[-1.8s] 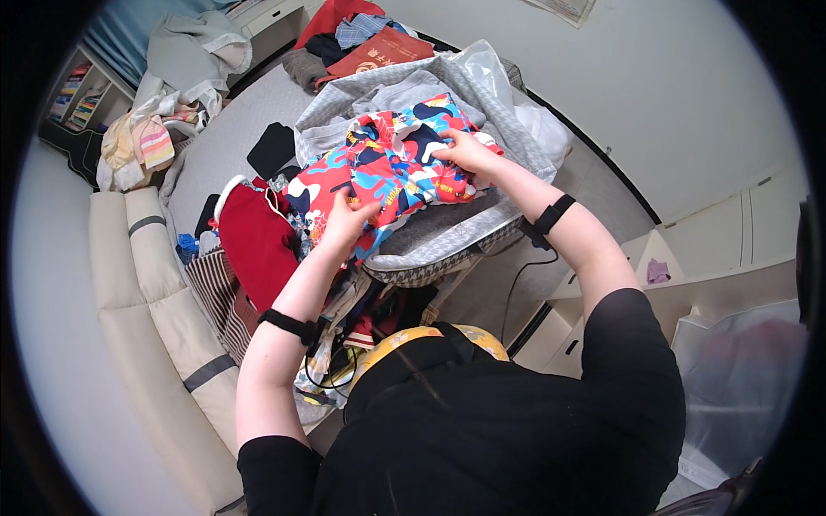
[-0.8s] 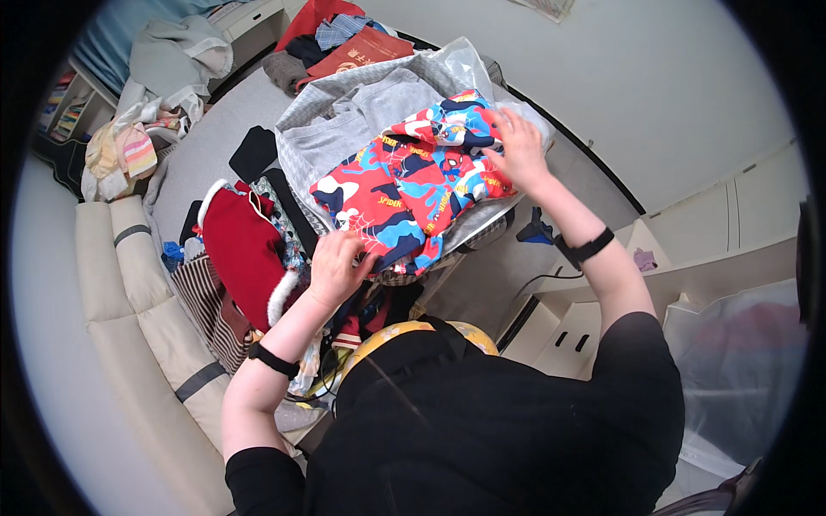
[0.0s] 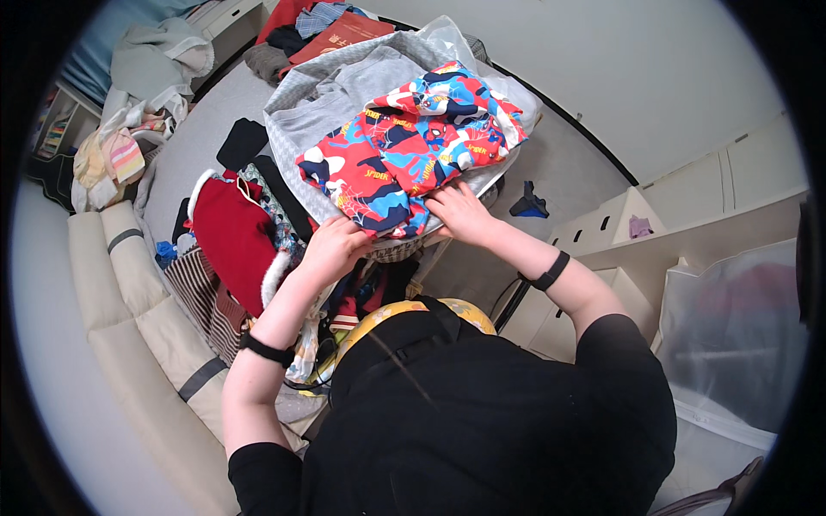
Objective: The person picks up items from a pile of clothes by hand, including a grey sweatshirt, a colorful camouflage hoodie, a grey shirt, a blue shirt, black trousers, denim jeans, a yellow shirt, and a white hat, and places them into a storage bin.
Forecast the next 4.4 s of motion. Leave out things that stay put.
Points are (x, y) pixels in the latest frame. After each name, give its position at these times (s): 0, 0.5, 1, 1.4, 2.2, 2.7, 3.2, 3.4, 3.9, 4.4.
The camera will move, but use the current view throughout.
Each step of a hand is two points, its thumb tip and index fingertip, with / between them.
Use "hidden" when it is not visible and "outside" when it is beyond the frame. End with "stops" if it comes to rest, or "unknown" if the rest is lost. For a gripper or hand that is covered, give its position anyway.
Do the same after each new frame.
colorful camouflage hoodie: (410, 148) (410, 148) (422, 141) (413, 154) (405, 160) (392, 151) stops
left hand: (367, 249)/(369, 239) (357, 262)/(353, 260) (379, 221)/(380, 177) (356, 246)/(372, 196) (322, 240)/(325, 216) (188, 327)/(190, 320) (212, 319)/(214, 315) (202, 296)/(200, 291) (211, 241)/(211, 224) (196, 259)/(193, 264)
right hand: (437, 228)/(429, 208) (491, 193)/(488, 184) (521, 106)/(525, 100) (466, 134)/(473, 116) (390, 122)/(389, 107) (241, 276)/(224, 261) (231, 308)/(210, 292) (237, 274)/(215, 252) (261, 273)/(241, 247) (260, 273)/(242, 248)

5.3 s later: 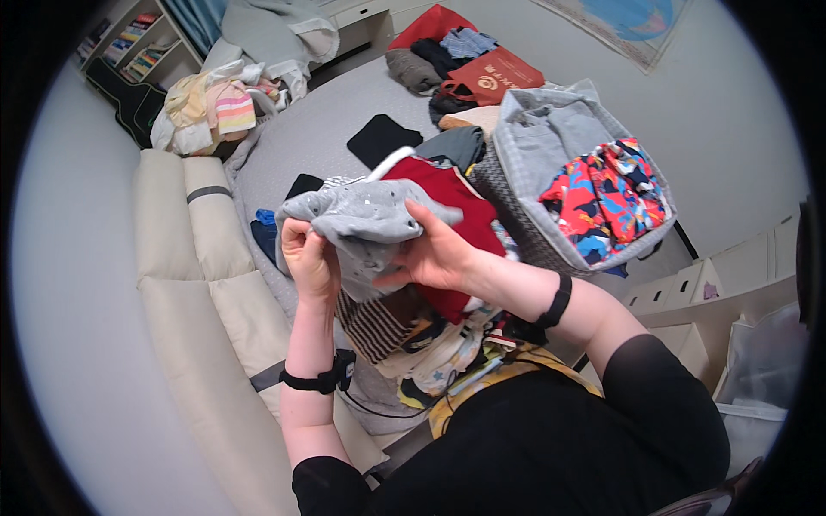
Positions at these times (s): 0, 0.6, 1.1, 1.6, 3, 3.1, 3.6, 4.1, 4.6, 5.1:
grey speckled shirt: (364, 222) (595, 199) (583, 212) (601, 163) (538, 151) (536, 156) (536, 152) (570, 145) stops
left hand: (320, 226)/(313, 233) (579, 289)/(581, 281) (538, 225)/(509, 217) (544, 164)/(538, 157) (561, 217)/(543, 191) (562, 222)/(543, 195) (572, 220)/(551, 193) (531, 232)/(519, 211) (319, 303)/(323, 296) (316, 289)/(314, 284)
right hand: (409, 205)/(378, 215) (640, 177)/(628, 164) (626, 192)/(625, 174) (641, 135)/(636, 109) (569, 126)/(566, 114) (567, 129)/(563, 120) (583, 124)/(571, 113) (571, 195)/(548, 183) (437, 295)/(409, 282) (394, 287)/(374, 265)

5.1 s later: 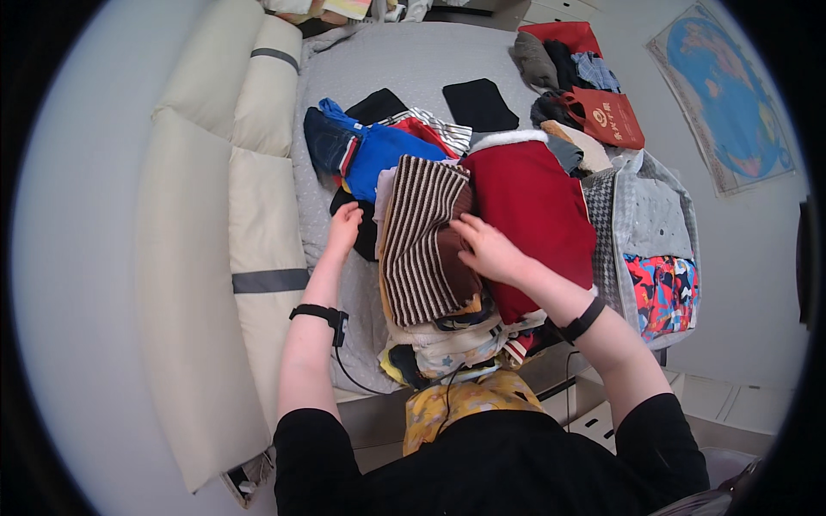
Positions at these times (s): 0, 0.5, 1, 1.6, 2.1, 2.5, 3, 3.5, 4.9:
blue shirt: (381, 155) (381, 155) (411, 153) (409, 159) (406, 158) (397, 120) (606, 221) (712, 323) (673, 297)
left hand: (359, 211)/(357, 204) (395, 158)/(408, 140) (389, 159)/(415, 136) (386, 168)/(392, 161) (380, 168)/(379, 167) (359, 124)/(358, 119) (487, 192)/(488, 174) (646, 285)/(651, 262) (615, 323)/(641, 274)
right hand: (466, 256)/(457, 223) (510, 257)/(495, 208) (511, 262)/(494, 218) unknown

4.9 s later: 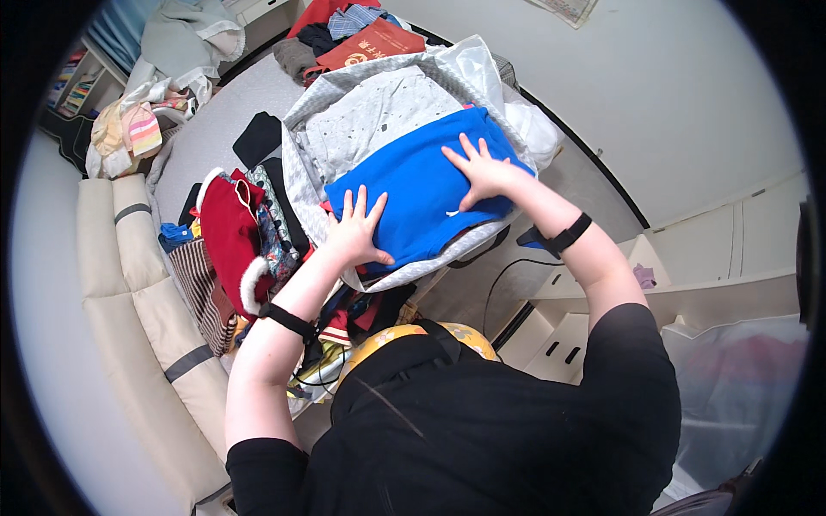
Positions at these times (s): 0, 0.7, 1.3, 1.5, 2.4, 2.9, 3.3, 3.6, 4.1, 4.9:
black garment with pom-poms: (204, 296) (204, 296) (204, 296) (204, 296) (204, 296) (210, 295) (187, 316) (168, 331) (120, 346) (208, 213)
left hand: (388, 262)/(385, 191) (365, 255)/(377, 207) (323, 259)/(327, 254) (283, 281)/(290, 276) (237, 317)/(242, 317) (239, 296)/(244, 299) (219, 319)/(221, 314) (202, 344)/(203, 338) (150, 361)/(141, 350) (211, 236)/(236, 213)
right hand: (466, 211)/(445, 147) (454, 223)/(437, 173) (297, 263)/(276, 223) (250, 284)/(234, 254) (249, 338)/(229, 312) (260, 340)/(236, 319) (259, 338)/(234, 317) (262, 334)/(236, 314) (198, 348)/(182, 314) (249, 176)/(243, 178)

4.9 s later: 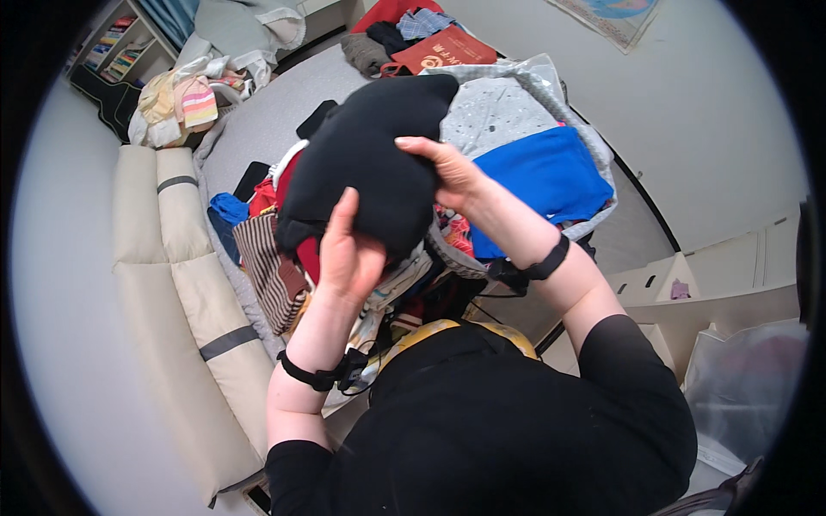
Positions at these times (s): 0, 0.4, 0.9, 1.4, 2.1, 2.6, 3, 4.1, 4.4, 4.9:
black garment with pom-poms: (368, 161) (466, 183) (457, 186) (503, 164) (544, 154) (576, 159) (574, 182) (507, 200) (501, 201) (522, 219)
left hand: (350, 190)/(372, 175) (445, 251)/(442, 229) (348, 208)/(336, 185) (458, 79)/(455, 58) (494, 60)/(524, 55) (567, 157)/(557, 125) (445, 222)/(423, 193) (316, 167)/(326, 158) (305, 184)/(312, 172) (320, 163)/(330, 151)
right hand: (403, 139)/(385, 142) (549, 155)/(540, 151) (547, 175)/(541, 169) (551, 168)/(558, 163) (583, 168)/(574, 166) (601, 157)/(608, 135) (649, 170)/(636, 160) (520, 205)/(522, 147) (537, 235)/(535, 219) (575, 267)/(574, 258)

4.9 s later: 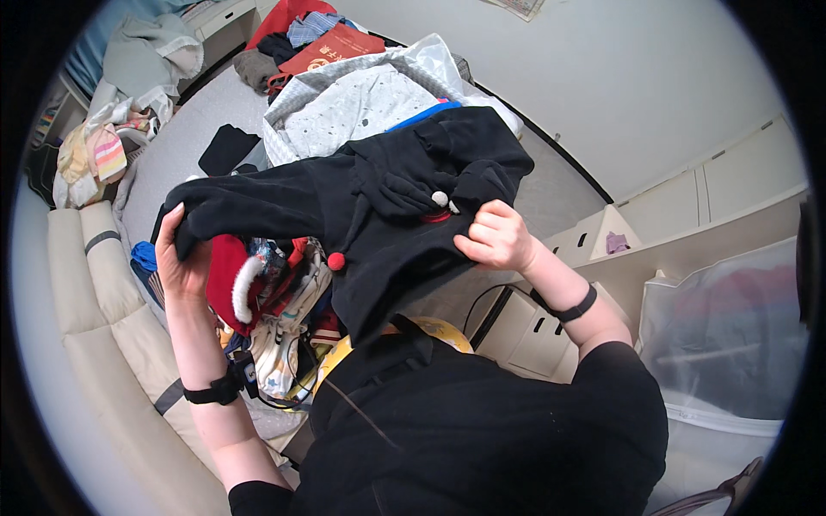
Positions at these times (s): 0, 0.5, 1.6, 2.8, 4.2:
black garment with pom-poms: (381, 213) (417, 221) (412, 177) (419, 184) (361, 82)
left hand: (181, 205)/(190, 191) (306, 144)/(306, 137) (377, 239)/(388, 212) (318, 201)/(333, 191) (284, 118)/(283, 110)
right hand: (469, 248)/(464, 240) (480, 260)/(473, 250) (471, 117)/(468, 115) (426, 113)/(404, 89) (449, 43)/(452, 28)

